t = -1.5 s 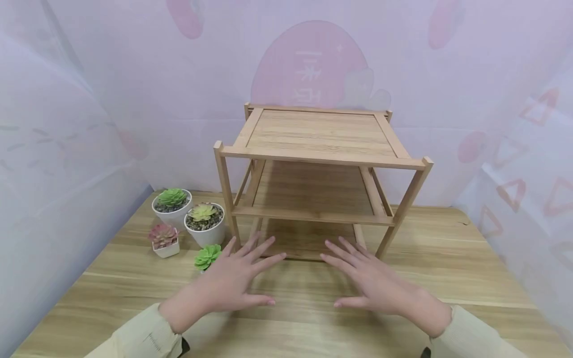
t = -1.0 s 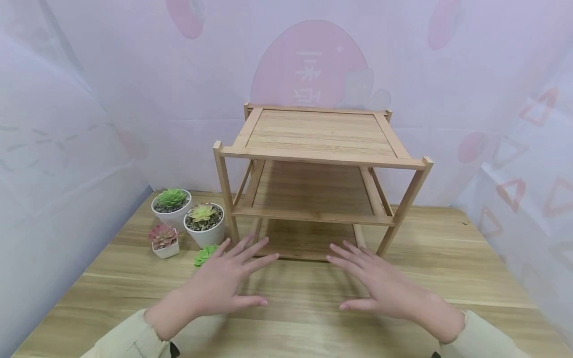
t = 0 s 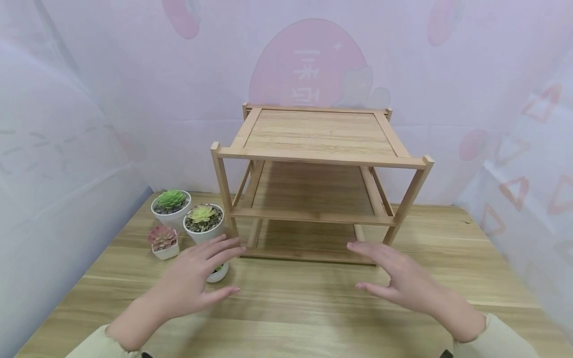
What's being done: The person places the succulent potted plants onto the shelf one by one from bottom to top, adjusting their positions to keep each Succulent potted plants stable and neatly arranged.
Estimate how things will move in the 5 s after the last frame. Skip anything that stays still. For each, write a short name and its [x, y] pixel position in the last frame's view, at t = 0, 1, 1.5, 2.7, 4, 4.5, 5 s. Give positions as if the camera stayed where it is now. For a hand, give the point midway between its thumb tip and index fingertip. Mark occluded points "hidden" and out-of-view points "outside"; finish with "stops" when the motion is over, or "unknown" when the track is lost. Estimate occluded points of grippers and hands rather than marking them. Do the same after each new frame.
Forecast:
left hand: [236, 267] [207, 256] [199, 252] [193, 257] [203, 266] stops
right hand: [344, 264] [392, 221] [416, 197] [403, 184] stops

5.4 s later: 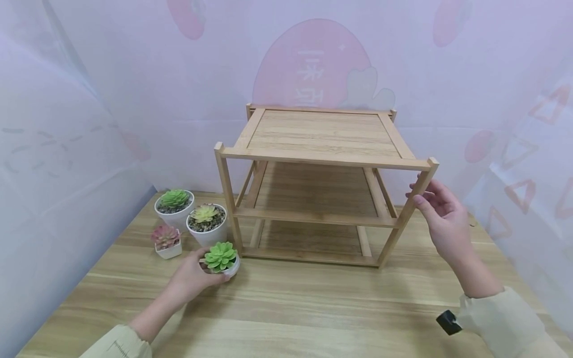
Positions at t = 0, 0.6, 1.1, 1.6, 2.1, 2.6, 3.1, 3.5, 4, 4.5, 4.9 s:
green succulent in small round white pot: [222, 260] [233, 257] [248, 254] [263, 251] [275, 248] [287, 244] [301, 240] [309, 239] [322, 238] [334, 238] [341, 238]
left hand: [213, 262] [225, 260] [239, 256] [253, 254] [266, 250] [278, 248] [292, 242] [300, 238] [312, 238] [324, 239] [331, 239]

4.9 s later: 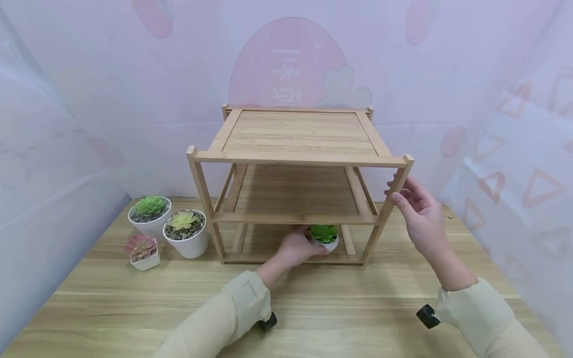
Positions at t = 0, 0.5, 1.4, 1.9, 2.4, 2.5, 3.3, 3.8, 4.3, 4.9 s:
left hand: [315, 239] [321, 238] [324, 237] [325, 237] [322, 238] [321, 238] [306, 232] [304, 233] [293, 236] [280, 244]

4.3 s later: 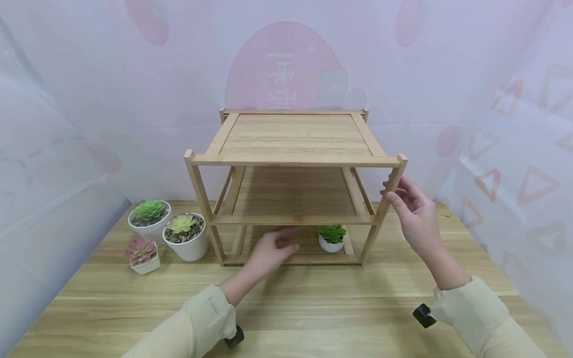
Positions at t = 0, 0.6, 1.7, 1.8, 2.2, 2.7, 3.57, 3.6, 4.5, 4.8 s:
left hand: [291, 237] [278, 245] [238, 259] [232, 259] [206, 252] [182, 244] [165, 246] [165, 246] [172, 238] [174, 236]

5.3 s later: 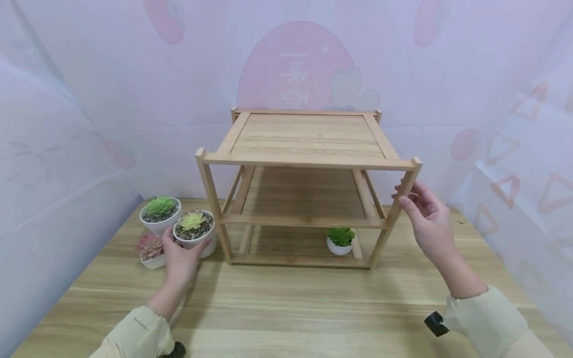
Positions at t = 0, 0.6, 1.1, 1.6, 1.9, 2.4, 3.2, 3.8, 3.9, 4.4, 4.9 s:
yellow-green succulent in large white pot: [195, 234] [196, 234] [198, 234] [195, 235] [193, 235] [185, 239] [184, 248] [186, 256] [187, 257] [195, 265] [206, 269]
left hand: [184, 231] [185, 233] [186, 233] [182, 232] [180, 233] [172, 237] [170, 248] [171, 254] [172, 256] [181, 264] [193, 267]

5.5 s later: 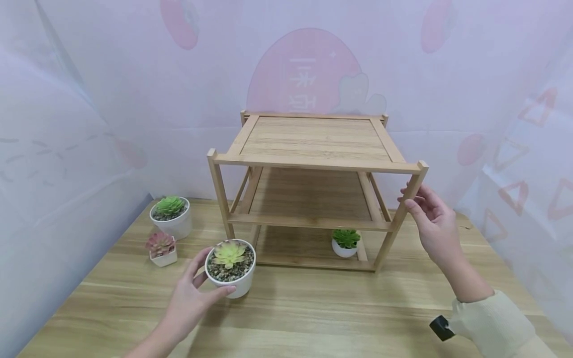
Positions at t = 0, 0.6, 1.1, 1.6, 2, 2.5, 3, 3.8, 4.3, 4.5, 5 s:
yellow-green succulent in large white pot: [231, 267] [248, 264] [260, 257] [270, 253] [278, 251] [279, 250] [284, 249] [294, 244] [298, 243] [299, 242] [307, 241]
left hand: [216, 266] [234, 261] [245, 254] [256, 249] [264, 245] [265, 245] [271, 243] [281, 237] [286, 234] [287, 232] [297, 230]

